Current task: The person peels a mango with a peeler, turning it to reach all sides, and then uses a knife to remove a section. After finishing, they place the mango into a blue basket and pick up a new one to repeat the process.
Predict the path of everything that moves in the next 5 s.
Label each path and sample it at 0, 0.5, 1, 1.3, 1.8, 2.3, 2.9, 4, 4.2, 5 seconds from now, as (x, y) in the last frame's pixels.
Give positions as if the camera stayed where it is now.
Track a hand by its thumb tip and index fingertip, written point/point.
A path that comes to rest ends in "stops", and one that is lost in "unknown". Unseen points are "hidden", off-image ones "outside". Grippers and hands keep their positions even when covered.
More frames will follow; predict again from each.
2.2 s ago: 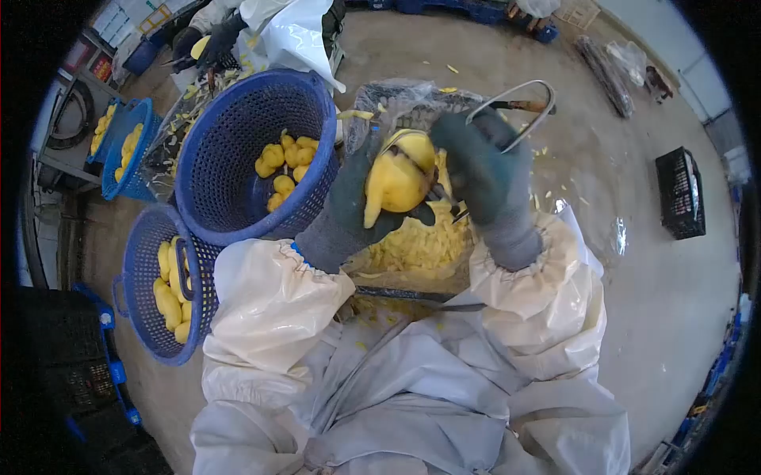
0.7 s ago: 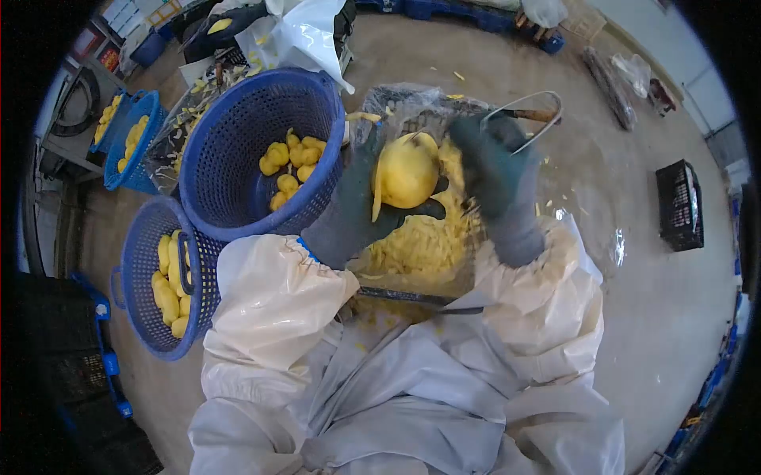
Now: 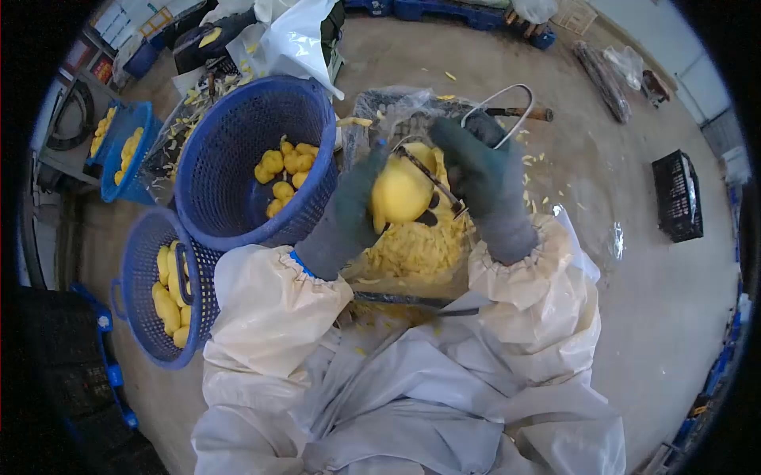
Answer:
peeled yellow potato: (403, 184) (401, 190) (398, 189) (399, 188) (395, 195) (402, 198) (407, 174) (416, 186) (421, 192) (416, 192)
metal loop-handled peeler: (468, 151) (507, 129) (524, 127) (455, 154) (505, 132) (502, 132) (503, 138) (462, 161) (510, 128) (508, 136)
left hand: (381, 183)/(393, 161) (380, 145)/(427, 164) (382, 149)/(426, 164) (375, 153)/(408, 162) (381, 155)/(429, 175) (388, 159)/(427, 179) (418, 173)/(412, 145) (432, 220)/(417, 169) (429, 227)/(416, 168) (431, 227)/(431, 192)
right hand: (457, 116)/(462, 137) (484, 119)/(477, 109) (502, 113)/(496, 112) (430, 142)/(433, 153) (480, 116)/(478, 122) (484, 123)/(484, 119) (495, 115)/(483, 133) (436, 147)/(440, 157) (496, 112)/(495, 121) (493, 121)/(488, 119)

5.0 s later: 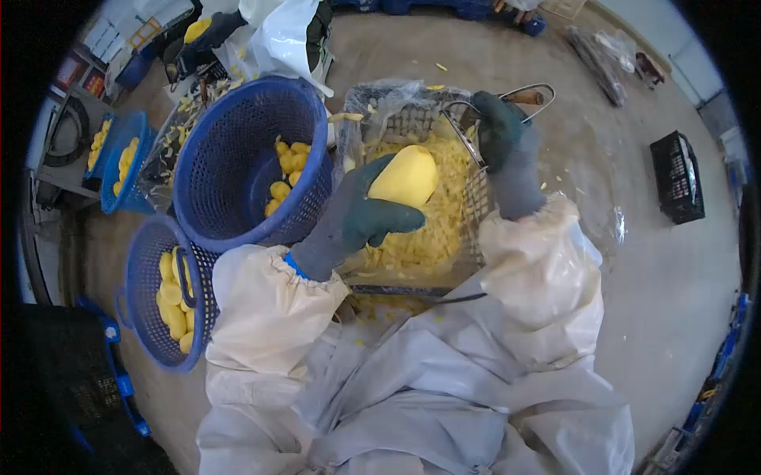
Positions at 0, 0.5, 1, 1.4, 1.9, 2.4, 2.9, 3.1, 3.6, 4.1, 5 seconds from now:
metal loop-handled peeler: (495, 120) (459, 140) (453, 142) (447, 151) (492, 115) (482, 122) (460, 137) (483, 124) (498, 122) (477, 127) (474, 135)
left hand: (419, 214)/(419, 179) (397, 190)/(427, 183) (436, 225)/(431, 186) (413, 217)/(403, 158) (421, 233)/(424, 182) (418, 223)/(419, 175) (404, 207)/(424, 183) (409, 196)/(428, 173) (422, 179)/(423, 156) (368, 145)/(410, 157) (363, 133)/(414, 155)
right hand: (478, 105)/(474, 105) (462, 112)/(453, 124) (439, 144)/(434, 128) (427, 133)/(432, 148) (468, 120)/(465, 107) (463, 112)/(462, 116) (454, 115)/(447, 129) (466, 103)/(461, 118) (480, 109)/(475, 111) (462, 105)/(456, 122) (463, 113)/(457, 127)

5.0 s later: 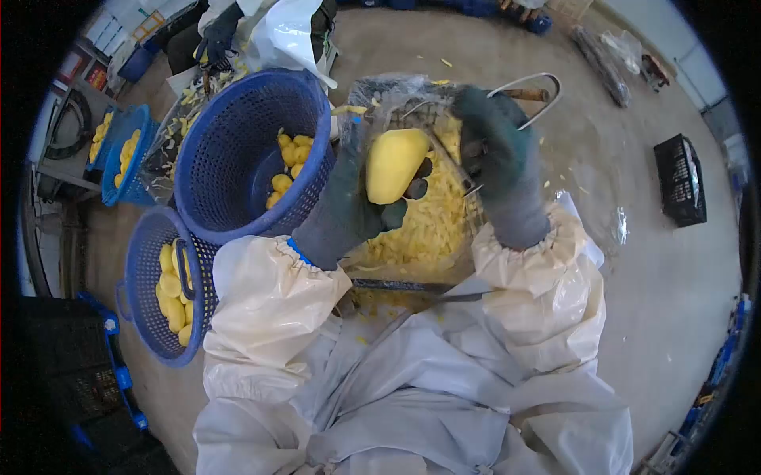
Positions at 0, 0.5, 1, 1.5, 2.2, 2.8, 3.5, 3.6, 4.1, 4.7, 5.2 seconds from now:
peeled yellow potato: (396, 165) (392, 173) (403, 171) (256, 150) hidden hidden hidden hidden hidden hidden hidden
large oblong yellow potato: hidden hidden hidden hidden hidden hidden hidden hidden hidden (260, 99) (371, 111)
metal loop-handled peeler: (480, 128) (492, 120) (480, 123) (471, 121) (430, 164) (435, 163) (418, 152) (419, 151) (427, 155) (408, 198) (431, 140)
left hand: (368, 124)/(419, 147) (369, 126)/(431, 170) (423, 181)/(414, 144) (283, 179)/(249, 123) (162, 231)/(153, 223) (267, 125)/(267, 133) (320, 158)/(319, 149) (322, 154)/(317, 148) (321, 160)/(315, 154) (249, 91)/(274, 99) (383, 132)/(369, 90)
right hand: (469, 105)/(463, 120) (476, 98)/(471, 110) (468, 113)/(464, 118) (459, 113)/(456, 111) (411, 144)/(421, 159) (419, 160)/(420, 163) (407, 153)/(409, 150) (407, 152)/(409, 149) (413, 157)/(415, 154) (389, 185)/(395, 190) (416, 127)/(418, 140)

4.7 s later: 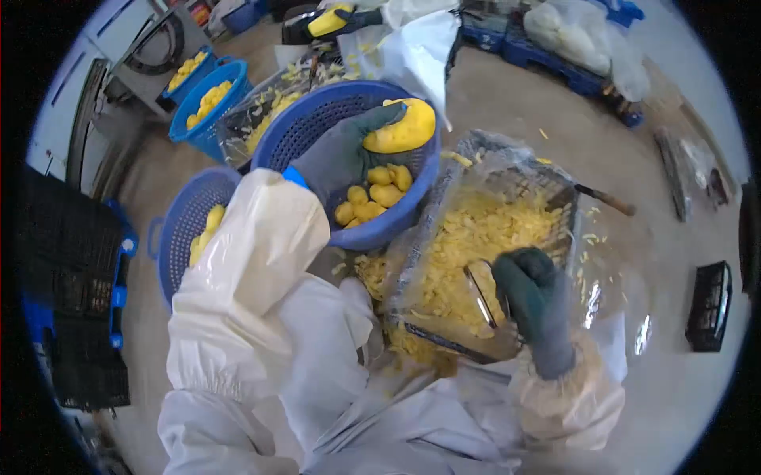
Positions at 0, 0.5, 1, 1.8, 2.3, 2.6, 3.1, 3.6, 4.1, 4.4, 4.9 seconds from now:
large oblong yellow potato: (401, 126) (520, 202) (502, 204) (525, 257) (532, 252) (527, 240) (523, 241) (528, 247) (521, 241) (521, 242) (519, 257)
metal loop-handled peeler: (511, 286) (550, 242) (552, 222) (622, 215) (583, 224) (605, 226) (581, 228) (612, 217) (590, 229) (592, 235) (604, 221)
left hand: (395, 114)/(412, 130) (527, 229)/(521, 176) (520, 244)/(512, 178) (521, 243)/(538, 220) (531, 297)/(553, 240) (533, 287)/(544, 223) (515, 263)/(533, 198) (514, 266)/(540, 194) (515, 268)/(531, 193) (527, 282)/(539, 221) (513, 209)/(547, 235)
right hand: (501, 268)/(502, 274) (543, 226)/(538, 237) (553, 208)/(547, 212) (622, 188)/(611, 202) (576, 200)/(569, 210) (585, 215)/(589, 201) (573, 226)/(571, 201) (612, 188)/(604, 195) (591, 209)/(580, 208) (584, 217)/(581, 211) (597, 199)/(588, 204)

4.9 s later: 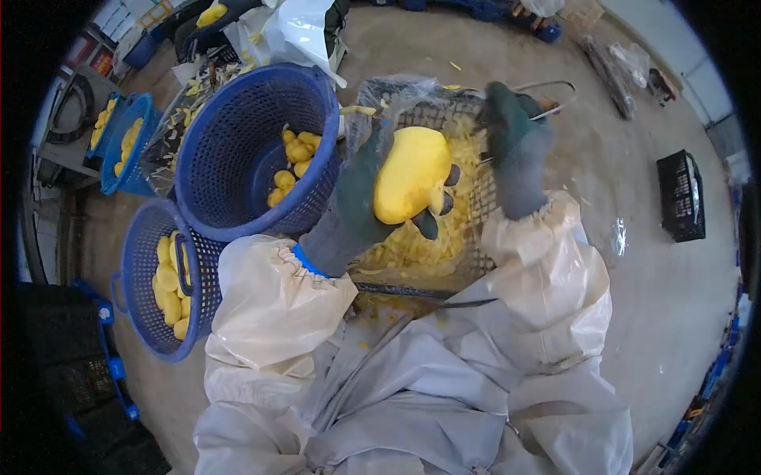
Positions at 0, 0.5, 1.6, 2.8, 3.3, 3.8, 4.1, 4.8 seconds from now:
large oblong yellow potato: (411, 175) (404, 167) (416, 177) (402, 168) (407, 180) (416, 190) (403, 175) (411, 187)
metal loop-handled peeler: (511, 115) (532, 110) (486, 123) (476, 151) (491, 128) (487, 126) (470, 151) (504, 119)
left hand: (383, 127)/(439, 144) (401, 140)/(421, 128) (396, 136)/(430, 146) (408, 164)/(416, 139) (390, 137)/(426, 148) (400, 137)/(435, 168) (417, 194)/(419, 153) (393, 135)/(447, 159)
right hand: (495, 95)/(488, 104) (510, 88)/(512, 94) (479, 100)/(477, 114) (441, 135)/(443, 133) (472, 125)/(468, 120) (481, 105)/(474, 117) (433, 137)/(438, 134) (481, 95)/(478, 109)

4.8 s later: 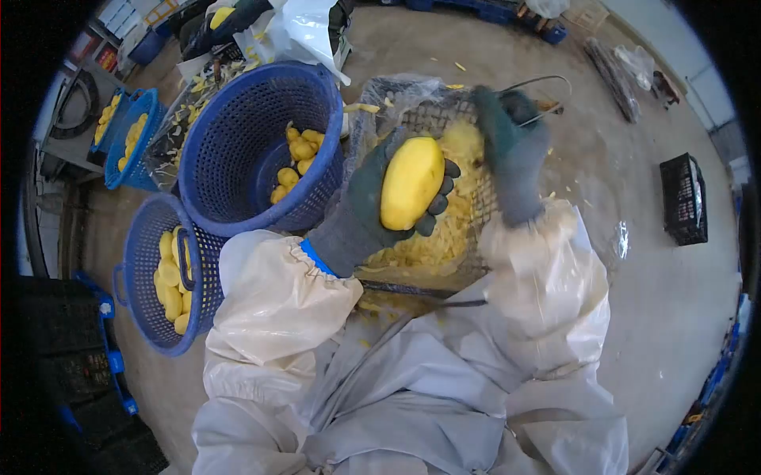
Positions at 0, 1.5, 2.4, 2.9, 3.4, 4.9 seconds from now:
large oblong yellow potato: (413, 183) (415, 185) (407, 171) (401, 172) (405, 182) (427, 197)
metal loop-handled peeler: (505, 116) (536, 115) (519, 125) (480, 158) (458, 161) (493, 136)
left hand: (395, 131)/(449, 155) (389, 122)/(455, 161) (376, 123)/(429, 142) (386, 128)/(417, 137) (400, 149)/(427, 161) (444, 207)/(448, 173)
right hand: (483, 93)/(480, 106) (513, 99)/(521, 102) (497, 102)/(494, 105) (452, 129)/(446, 138) (440, 137)/(439, 149) (492, 120)/(489, 131)

